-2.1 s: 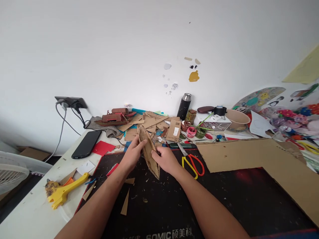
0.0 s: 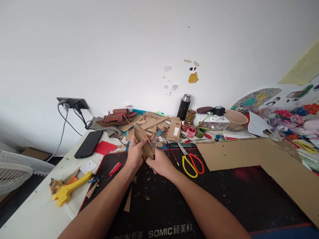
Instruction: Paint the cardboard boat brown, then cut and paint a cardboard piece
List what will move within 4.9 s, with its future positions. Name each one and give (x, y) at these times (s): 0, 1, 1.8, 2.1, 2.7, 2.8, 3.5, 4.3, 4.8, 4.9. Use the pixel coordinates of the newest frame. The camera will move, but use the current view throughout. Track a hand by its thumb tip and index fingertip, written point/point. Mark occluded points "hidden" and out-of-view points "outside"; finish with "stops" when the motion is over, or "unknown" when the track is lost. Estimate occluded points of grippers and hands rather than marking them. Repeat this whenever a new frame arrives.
small cardboard boat hull: (145, 145) (139, 143) (140, 146) (141, 147) (144, 149) (144, 149) (146, 151) (146, 151) (145, 147) (145, 148)
thin green paintbrush: (204, 128) hidden hidden (202, 130) (200, 129) (198, 126) (200, 123) (200, 124) (192, 127) (182, 131)
left hand: (148, 138)/(144, 135) (129, 132)/(140, 134) (132, 136)/(143, 135) (134, 136)/(144, 135) (137, 137)/(147, 136) (137, 137)/(147, 135) (140, 139)/(149, 137) (141, 139)/(150, 137) (136, 136)/(146, 136) (136, 136)/(146, 136)
right hand: (146, 160)/(147, 157) (149, 150)/(148, 150) (209, 125)/(208, 132) (205, 124)/(203, 129) (201, 120)/(201, 125) (199, 120)/(197, 125) (202, 116)/(198, 123) (202, 118)/(198, 124) (204, 115)/(197, 126) (195, 118)/(189, 130)

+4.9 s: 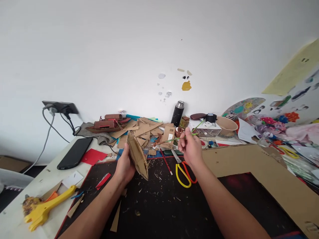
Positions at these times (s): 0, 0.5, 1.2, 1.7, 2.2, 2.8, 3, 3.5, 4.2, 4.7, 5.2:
small cardboard boat hull: (138, 156) (139, 157) (138, 156) (141, 157) (140, 156) (135, 153) (142, 159) (133, 152) (131, 149) (139, 154) (128, 148)
thin green paintbrush: (175, 139) (154, 144) (157, 154) (160, 150) (158, 151) (154, 157) (158, 151) (155, 157) (154, 156) (158, 152) (153, 158)
left hand: (128, 144)/(139, 144) (130, 143)/(141, 143) (129, 142)/(139, 142) (133, 142)/(143, 144) (132, 141)/(141, 143) (126, 140)/(138, 139) (134, 142)/(145, 145) (125, 140)/(135, 138) (122, 139)/(130, 137) (128, 143)/(137, 141) (117, 140)/(124, 137)
right hand: (187, 126)/(182, 137) (160, 137)/(154, 146) (159, 144)/(154, 158) (162, 142)/(154, 152) (159, 144)/(151, 155) (156, 145)/(151, 161) (161, 141)/(155, 153) (155, 145)/(152, 161) (156, 143)/(154, 158) (158, 144)/(154, 155) (151, 147)/(151, 163)

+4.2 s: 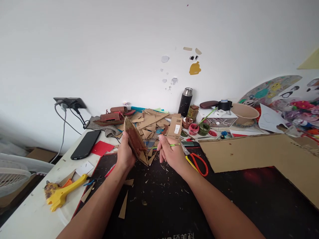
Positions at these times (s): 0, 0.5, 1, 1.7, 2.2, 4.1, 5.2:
small cardboard boat hull: (136, 141) (144, 146) (132, 140) (138, 143) (138, 143) (131, 138) (123, 136)
left hand: (126, 131)/(134, 128) (133, 134)/(141, 133) (121, 132)/(129, 129) (126, 132)/(136, 129) (127, 132)/(137, 128) (118, 130)/(125, 127) (108, 130)/(116, 126)
right hand: (160, 134)/(159, 150) (162, 135)/(158, 147) (155, 139)/(156, 154) (160, 134)/(158, 149) stops

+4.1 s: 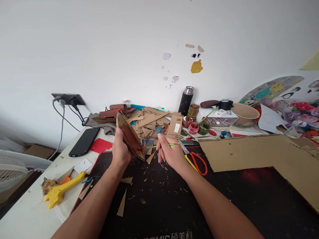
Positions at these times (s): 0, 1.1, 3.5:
small cardboard boat hull: (130, 136) (123, 134) (135, 142)
left hand: (117, 128)/(125, 124) (108, 127)/(116, 124) (126, 129)/(132, 131)

